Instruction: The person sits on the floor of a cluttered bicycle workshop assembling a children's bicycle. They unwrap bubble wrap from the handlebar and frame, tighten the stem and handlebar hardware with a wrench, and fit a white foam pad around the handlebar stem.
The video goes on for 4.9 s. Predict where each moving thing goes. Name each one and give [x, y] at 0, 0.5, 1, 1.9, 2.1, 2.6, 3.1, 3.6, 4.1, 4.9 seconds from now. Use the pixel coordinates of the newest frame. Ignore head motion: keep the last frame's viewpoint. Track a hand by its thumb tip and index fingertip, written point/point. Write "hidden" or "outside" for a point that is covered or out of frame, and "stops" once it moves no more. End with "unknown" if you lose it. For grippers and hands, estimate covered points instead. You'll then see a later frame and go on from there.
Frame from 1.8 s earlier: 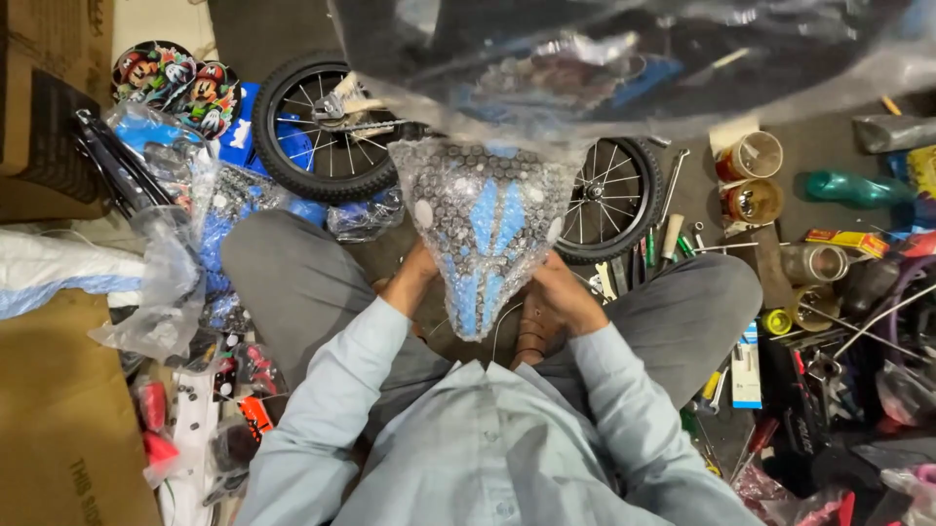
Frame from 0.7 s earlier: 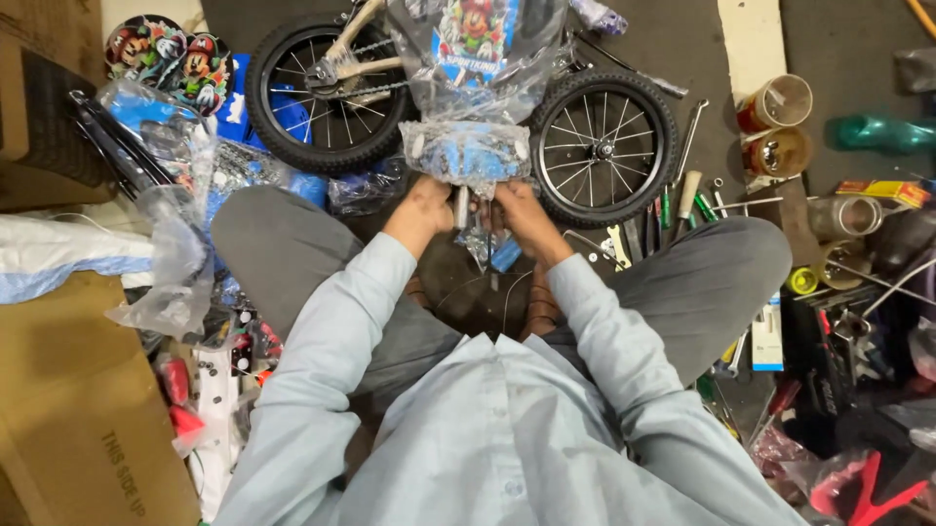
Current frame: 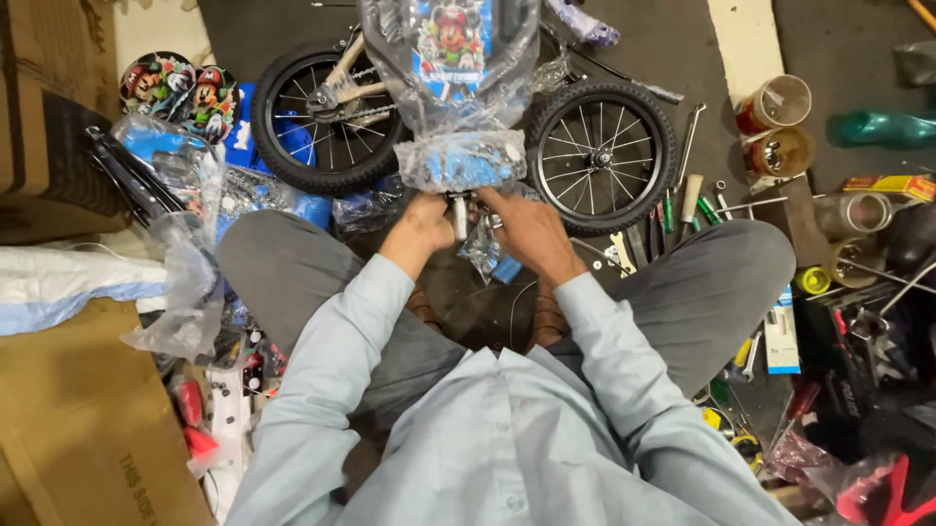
silver offset ring wrench: [494, 222] [506, 222] [518, 221] hidden hidden hidden hidden hidden hidden [501, 204]
left hand: [450, 172]/[468, 178] [458, 182]/[470, 188] [450, 186]/[462, 194] [459, 189]/[470, 194] [461, 189]/[473, 194] [460, 194]/[477, 201] [458, 184]/[472, 193] [461, 187]/[480, 198] [466, 184]/[481, 195] [458, 183]/[476, 190]
right hand: [503, 225]/[480, 183] [503, 238]/[494, 200] [503, 229]/[501, 200] [506, 153]/[506, 161] [539, 131]/[501, 164] [511, 142]/[496, 163] [520, 166]/[525, 145] [502, 196]/[498, 151] [502, 192]/[500, 145] [507, 203]/[496, 191]

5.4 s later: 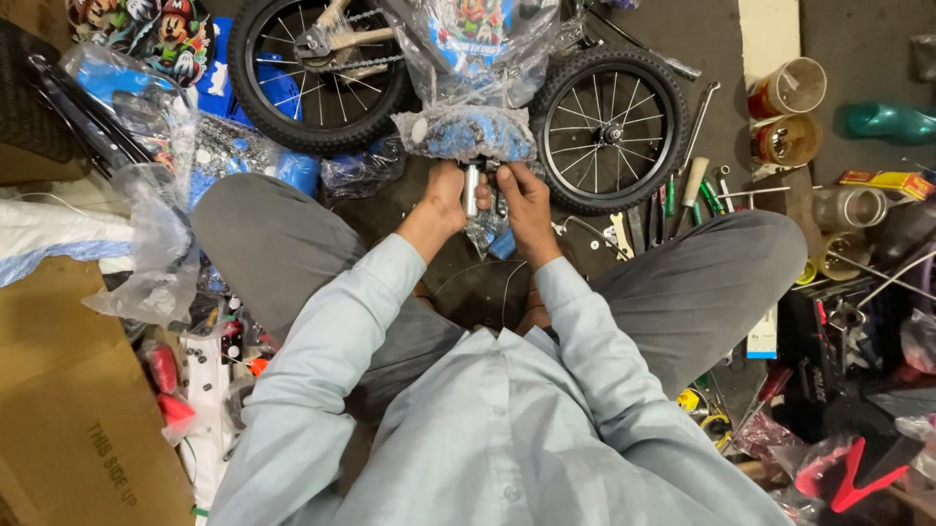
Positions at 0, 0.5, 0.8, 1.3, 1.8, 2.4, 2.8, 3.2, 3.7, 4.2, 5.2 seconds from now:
silver offset ring wrench: [500, 197] [505, 235] [507, 220] [499, 207] [508, 207] [505, 214] [504, 211] [501, 193] [504, 230] [505, 197] [507, 217]
right hand: [500, 170]/[491, 179] [507, 161]/[491, 166] [512, 168]/[500, 157] [499, 167]/[489, 159] [515, 165]/[505, 151] [505, 163]/[498, 154] [508, 171]/[498, 160] [502, 170]/[495, 159] [504, 167]/[491, 168] [509, 169]/[500, 156] [509, 164]/[496, 161]

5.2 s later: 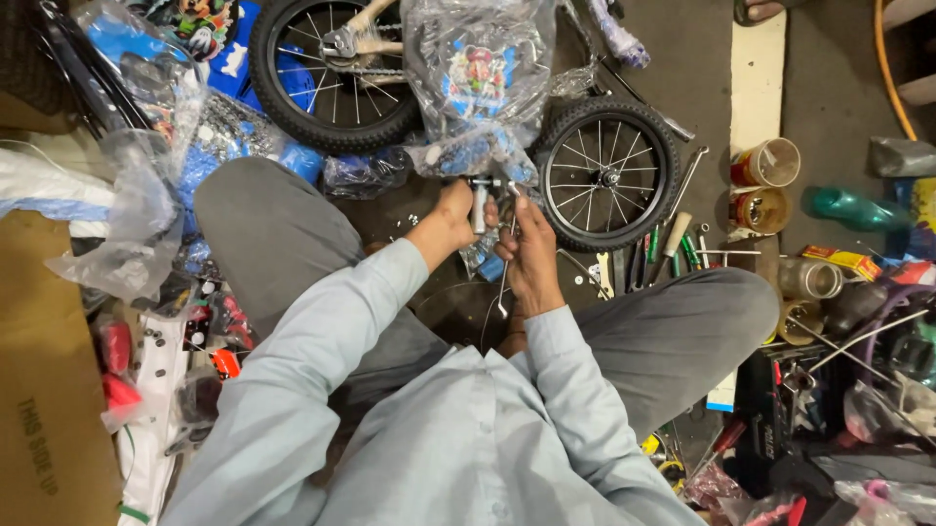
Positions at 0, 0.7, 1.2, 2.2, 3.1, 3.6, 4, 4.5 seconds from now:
silver offset ring wrench: [509, 248] [507, 255] [514, 215] [514, 221] [504, 218] [499, 206] [518, 217] [526, 234]
left hand: [472, 180]/[488, 189] [475, 187]/[491, 197] [483, 188]/[499, 198] [474, 177]/[492, 193] [475, 171]/[489, 185] [463, 168]/[482, 177] [458, 161]/[481, 170] [455, 156]/[477, 170]
right hand: [518, 199]/[505, 195] [515, 202]/[502, 197] [523, 196]/[514, 183] [519, 197]/[510, 185] [520, 185]/[506, 191] [504, 228]/[502, 235] [524, 210]/[519, 182] [509, 180]/[493, 175]

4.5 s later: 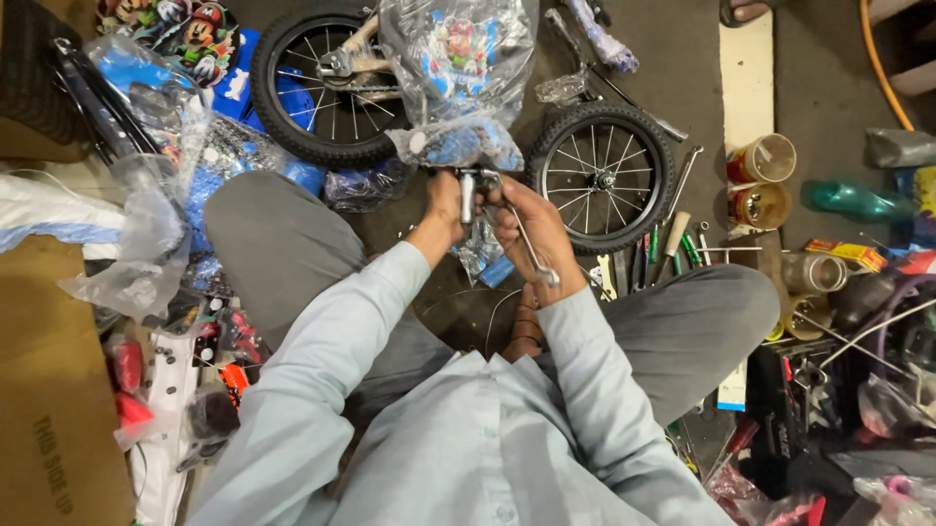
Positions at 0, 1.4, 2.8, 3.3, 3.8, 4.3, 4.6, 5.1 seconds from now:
plastic-wrapped blue and black bicycle saddle with backrest and post: [458, 117] [474, 121] [470, 111] [465, 97] [487, 108] [484, 101] [474, 109] [459, 93]
silver offset ring wrench: [524, 234] [498, 193] [524, 193] [529, 238] [516, 229] [509, 224] [500, 230] [559, 142]
left hand: [452, 160]/[474, 173] [463, 170]/[479, 182] [462, 158]/[483, 168] [454, 145]/[467, 160] [466, 153]/[481, 168] [464, 148]/[489, 161] [458, 161]/[475, 170] [457, 134]/[479, 148]
right hand: [505, 181]/[489, 176] [505, 190]/[498, 202] [497, 174]/[504, 171] [514, 206]/[521, 198] [506, 208]/[510, 185] [483, 218]/[500, 179] [475, 245]/[490, 221] [519, 108]/[527, 149]

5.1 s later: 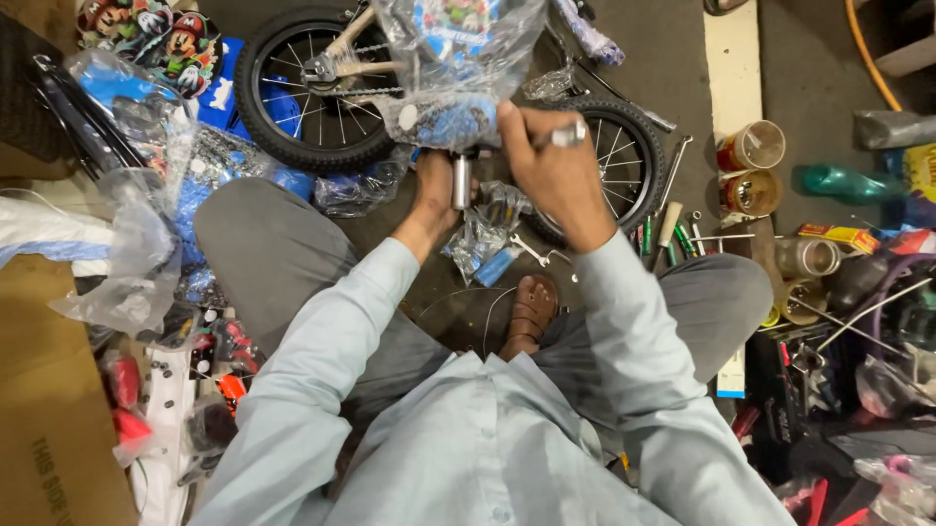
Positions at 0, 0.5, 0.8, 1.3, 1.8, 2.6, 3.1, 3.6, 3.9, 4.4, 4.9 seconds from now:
plastic-wrapped blue and black bicycle saddle with backrest and post: [446, 96] [450, 99] [453, 92] [451, 96] [448, 100] [471, 119] [465, 115] [473, 122] [488, 125] [476, 124] [474, 130]
silver offset ring wrench: [544, 139] [512, 209] [502, 211] [490, 207] [495, 216] [485, 292] [534, 243] [520, 231] [505, 281] [466, 266] [461, 268]
left hand: [446, 138]/[469, 150] [440, 152]/[457, 160] [435, 146]/[460, 156] [437, 150]/[462, 159] [441, 156]/[459, 159] [454, 137]/[468, 126] [445, 123]/[461, 110] [446, 119]/[462, 109] [416, 93]/[449, 86] [435, 76]/[420, 61] [444, 90]/[437, 73]
right hand: [502, 108]/[513, 148] [491, 219]/[504, 213] [484, 226]/[494, 221] [470, 233]/[482, 216] [477, 198]/[490, 212] [463, 248]/[488, 257] [538, 259]/[525, 234] [536, 213]/[523, 210] [517, 194]/[485, 197] [497, 176]/[469, 181] [484, 177]/[467, 169]

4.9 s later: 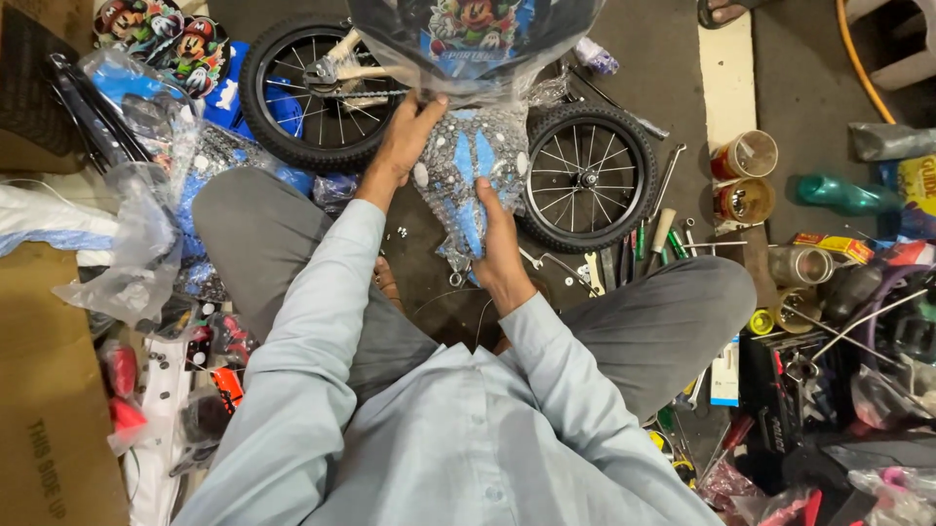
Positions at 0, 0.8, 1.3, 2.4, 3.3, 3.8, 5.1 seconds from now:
plastic-wrapped blue and black bicycle saddle with backrest and post: [474, 137] [474, 129] [477, 118] [482, 122] [475, 112] [481, 120] [477, 124]
silver offset ring wrench: [459, 272] [461, 269] [500, 230] [494, 209] [494, 196] [489, 187] [488, 217]
left hand: [446, 99]/[439, 83] [408, 106]/[434, 107] [456, 142]/[476, 140] [471, 160]/[489, 168] [456, 157]/[472, 167] [460, 164]/[469, 177] [460, 169]/[476, 179]
right hand: [483, 183]/[467, 176] [492, 174]/[470, 169] [526, 192]/[490, 195] [497, 205]/[491, 209] [493, 178]/[487, 166] [487, 176]/[490, 163] [489, 181]/[486, 173]

